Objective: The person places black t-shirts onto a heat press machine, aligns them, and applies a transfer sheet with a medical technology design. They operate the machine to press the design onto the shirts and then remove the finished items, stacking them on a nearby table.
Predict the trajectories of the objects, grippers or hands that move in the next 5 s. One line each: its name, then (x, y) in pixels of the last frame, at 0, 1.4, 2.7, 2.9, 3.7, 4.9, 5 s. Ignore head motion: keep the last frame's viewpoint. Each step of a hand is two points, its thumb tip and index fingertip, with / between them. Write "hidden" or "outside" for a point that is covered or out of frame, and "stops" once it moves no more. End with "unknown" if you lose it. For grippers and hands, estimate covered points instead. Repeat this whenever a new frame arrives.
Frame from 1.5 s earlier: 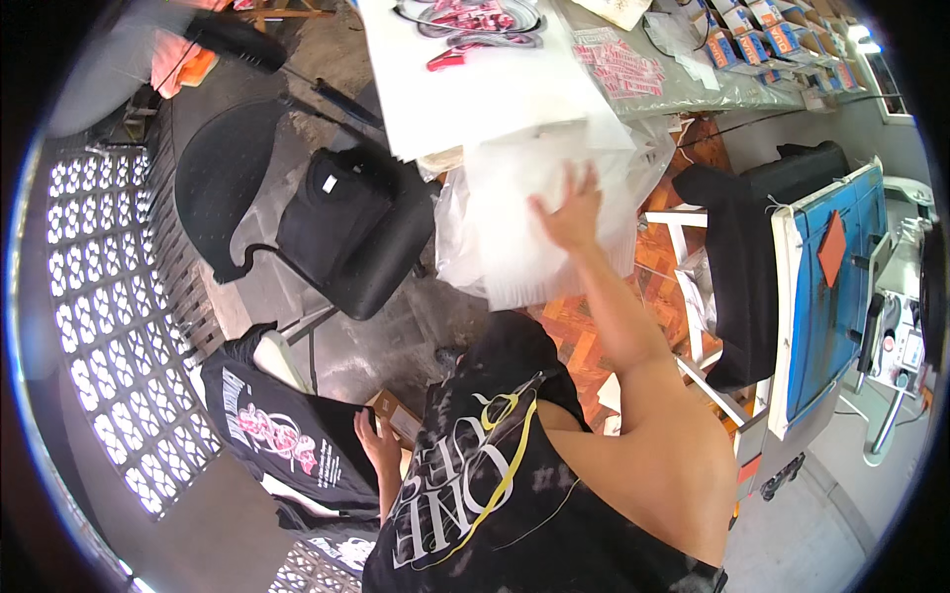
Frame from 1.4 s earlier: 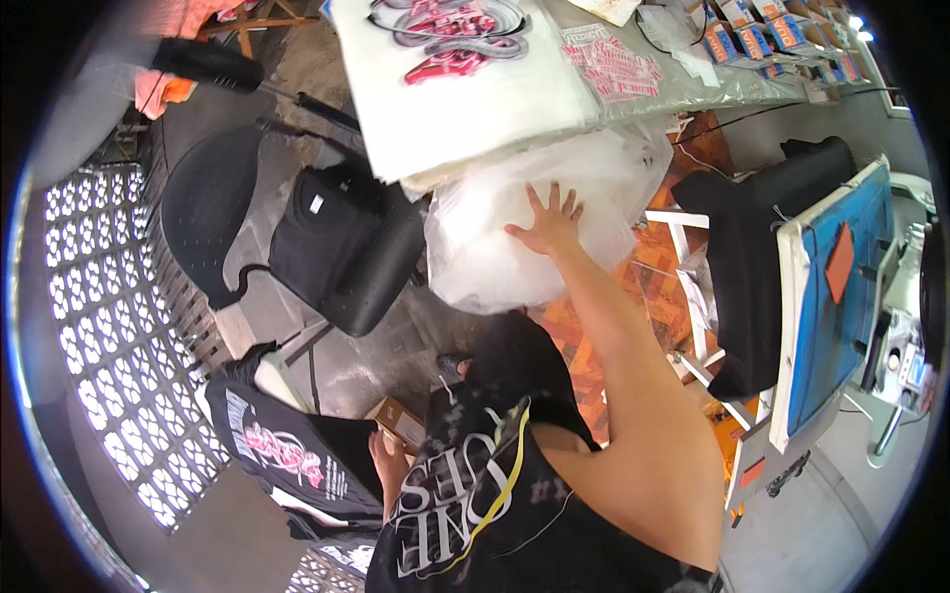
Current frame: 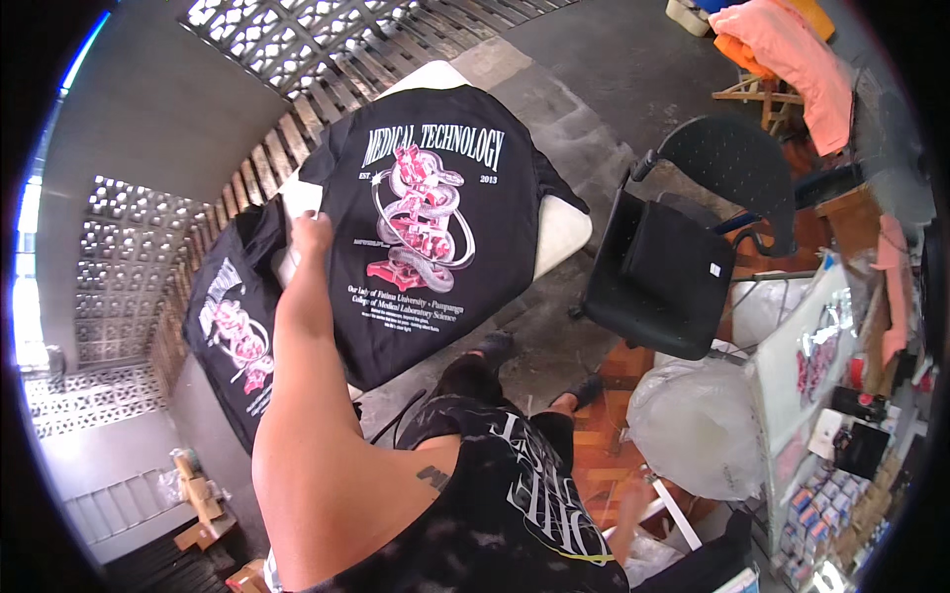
black t-shirt with printed back: (423, 230) outside outside outside outside outside outside
left hand: (335, 202)/(327, 204) outside outside outside outside outside outside
right hand: (642, 473)/(643, 473) outside outside outside outside outside outside

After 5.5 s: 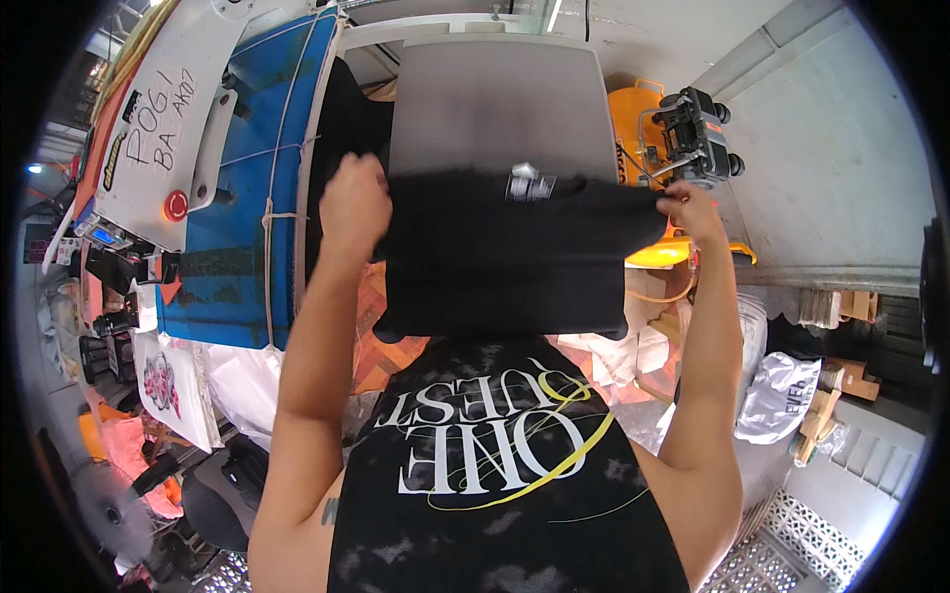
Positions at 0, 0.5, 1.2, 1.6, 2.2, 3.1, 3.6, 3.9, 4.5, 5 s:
black t-shirt with printed back: (508, 255) (496, 190) (490, 190) (493, 165) stops
black t-shirt with plain back: (349, 126) (349, 126) (349, 126) (349, 126) (349, 126) (349, 126) (349, 126) (349, 126) (275, 195) (334, 215)
blue and white heat press head: (215, 156) (215, 156) (215, 156) (215, 156) (221, 152) (292, 189) (490, 73) (527, 79) (512, 115) (512, 115)
small chest logo film: hidden (561, 117) (539, 81) (534, 172) (514, 352) (274, 380) hidden hidden hidden hidden
left hand: (378, 178)/(375, 173) (382, 35)/(377, 39) (453, 72)/(438, 49) (169, 245)/(155, 242) (202, 238)/(169, 249) (291, 383)/(301, 377) (247, 372)/(232, 374) (218, 320)/(217, 317) (192, 176)/(220, 178) (173, 236)/(191, 201)
right hand: (659, 200)/(664, 194) (624, 60)/(626, 63) (548, 72)/(543, 61) (667, 262)/(665, 263) (509, 362)/(513, 349) (266, 383)/(246, 351) (522, 117)/(639, 79) (560, 124)/(730, 123) (425, 221)/(453, 213) (202, 127)/(226, 120)

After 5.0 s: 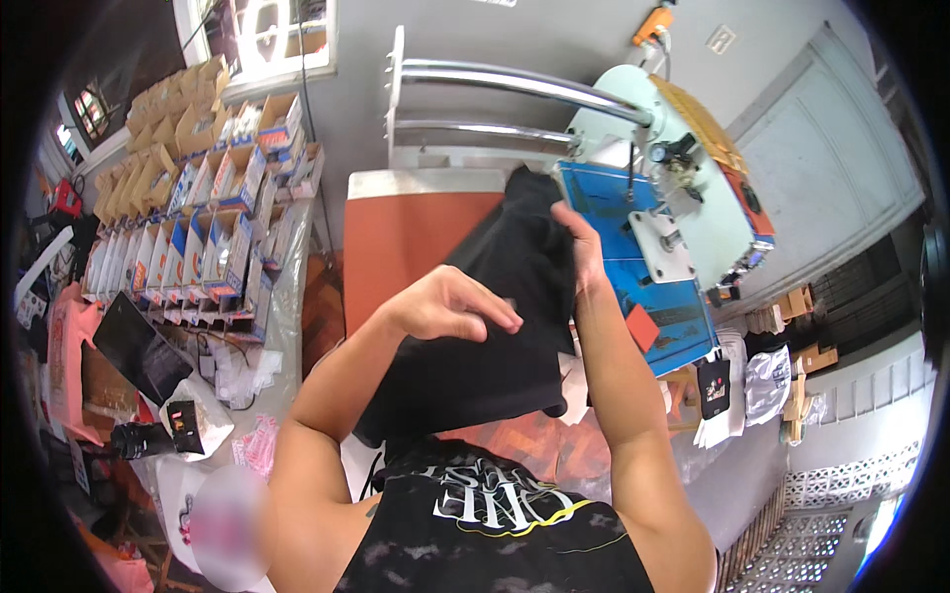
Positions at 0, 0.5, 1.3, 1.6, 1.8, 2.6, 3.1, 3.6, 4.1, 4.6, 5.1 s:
black t-shirt with plain back: (490, 319) (638, 416) (481, 432) (471, 434) (461, 428) (437, 311) (431, 309) (434, 305) (438, 304) (434, 305) (439, 326)
left hand: (475, 308)/(488, 275) (637, 383)/(650, 373) (393, 474)/(386, 460) (362, 459)/(352, 450) (334, 440)/(330, 432) (308, 200)/(304, 196) (317, 181)/(314, 184) (412, 196)/(412, 184) (377, 288)/(361, 256) (317, 410)/(323, 408) (323, 422)/(328, 421)
right hand: (558, 206)/(534, 207) (801, 486)/(810, 463) (614, 426)/(609, 418) (608, 415)/(602, 404) (595, 414)/(593, 408) (564, 185)/(560, 180) (531, 175)/(531, 176) (439, 208)/(445, 192) (509, 257)/(527, 235) (581, 359)/(570, 362) (583, 371)/(575, 372)

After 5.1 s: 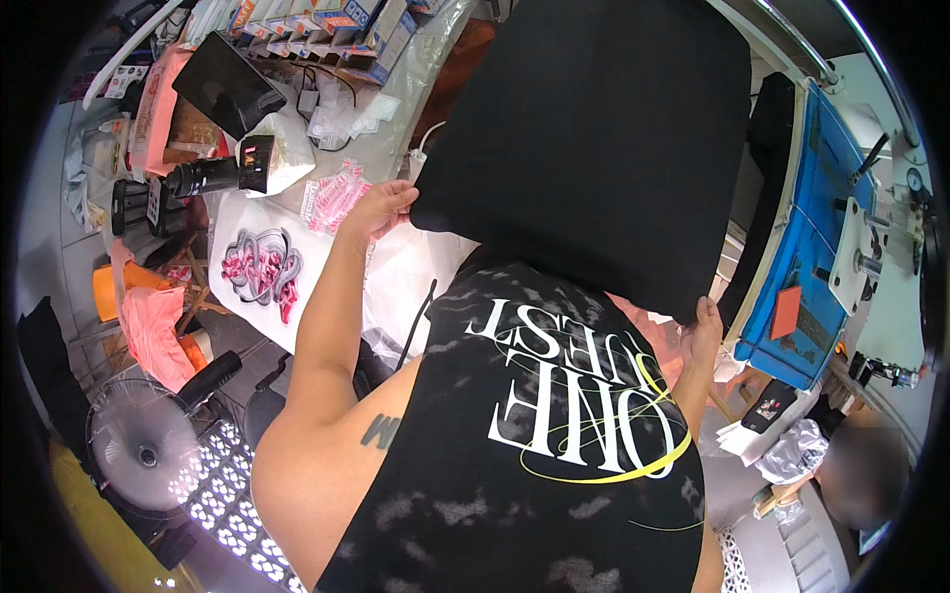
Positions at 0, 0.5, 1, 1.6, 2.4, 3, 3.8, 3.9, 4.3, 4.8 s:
black t-shirt with plain back: (594, 148) (600, 150) (603, 127) (590, 126) (595, 126) (605, 131) (607, 135) (599, 132) (596, 135) (615, 119)
left hand: (412, 191)/(419, 191) (398, 192)/(408, 192) (438, 166)/(453, 177) outside outside (640, 16)/(645, 6) (429, 183)/(441, 183) (408, 177)/(415, 176) (422, 169)/(429, 166) (330, 244)/(305, 244)
right hand: (705, 298)/(696, 292) (703, 297)/(695, 290) (686, 267)/(672, 272) (768, 134)/(753, 123) (757, 121)/(749, 134) (655, 24)/(664, 16) (700, 293)/(691, 286) (705, 292)/(697, 288) (703, 280)/(694, 273) (712, 230)/(721, 222)

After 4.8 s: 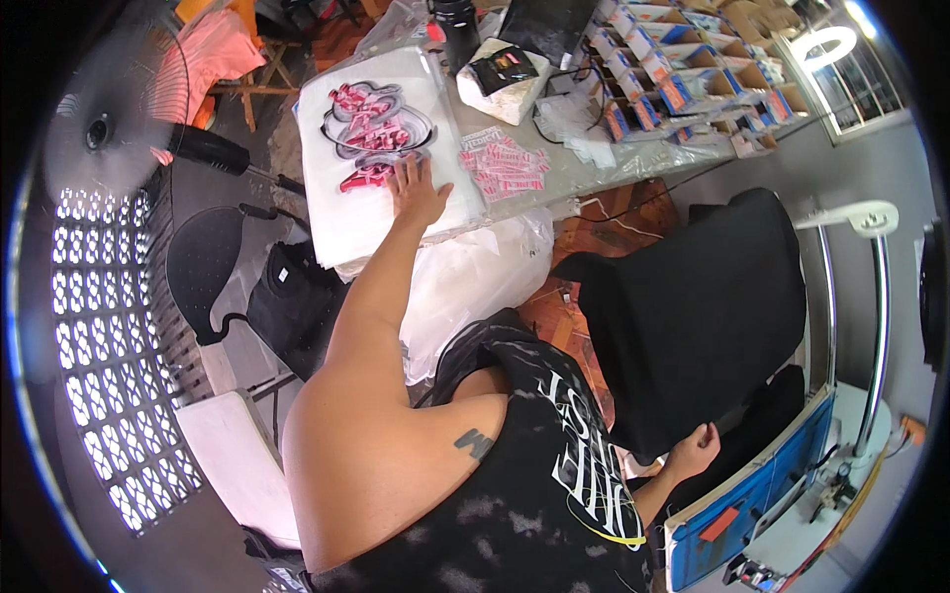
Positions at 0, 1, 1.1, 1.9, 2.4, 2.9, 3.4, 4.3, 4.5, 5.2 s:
large microscope design transfer sheet: (378, 136) (690, 171) (727, 219) (738, 336) (696, 283) (717, 289) (730, 303) (740, 337) (738, 334) (740, 327)
black-handled scissors: hidden hidden hidden (810, 559) (820, 570) (747, 583) (685, 483) (638, 433) (688, 493) (809, 562)
left hand: (451, 181)/(430, 157) (688, 280)/(709, 253) (690, 310)/(707, 286) (658, 358)/(682, 345) (620, 210)/(612, 211) (628, 244)/(636, 226) (659, 239)/(667, 219) (640, 393)/(661, 393) (660, 339)/(686, 318) (666, 301)/(692, 277)
right hand: (704, 426)/(710, 425) (822, 566)/(822, 575) (822, 565)/(820, 575) (811, 562)/(814, 563) (809, 575)/(813, 577) (727, 589)/(741, 589) (662, 486)/(676, 480) (617, 439)/(635, 432) (669, 494)/(692, 492) (802, 573)/(804, 573)

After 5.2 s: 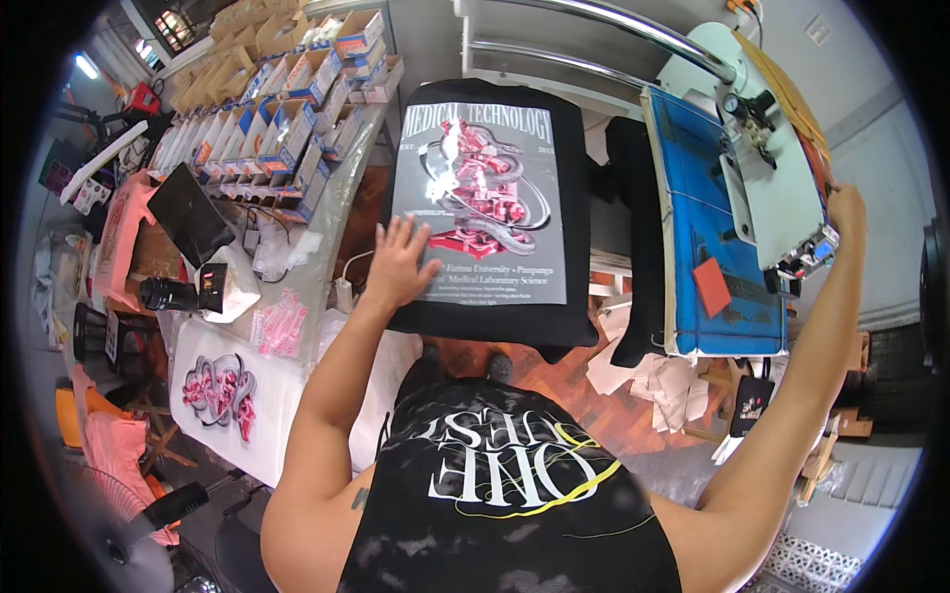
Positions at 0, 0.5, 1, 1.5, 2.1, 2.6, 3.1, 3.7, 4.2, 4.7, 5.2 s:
left hand: (434, 257)/(425, 223) (441, 275)/(435, 237) (422, 263)/(420, 228) (424, 264)/(421, 227) (431, 243)/(427, 217) (486, 127)/(491, 117) (471, 122)/(474, 108) (403, 260)/(405, 244) (404, 262)/(405, 244) (400, 249)/(400, 238) (348, 256)/(358, 257)
right hand: (836, 191)/(839, 188) (542, 286)/(559, 257) stops

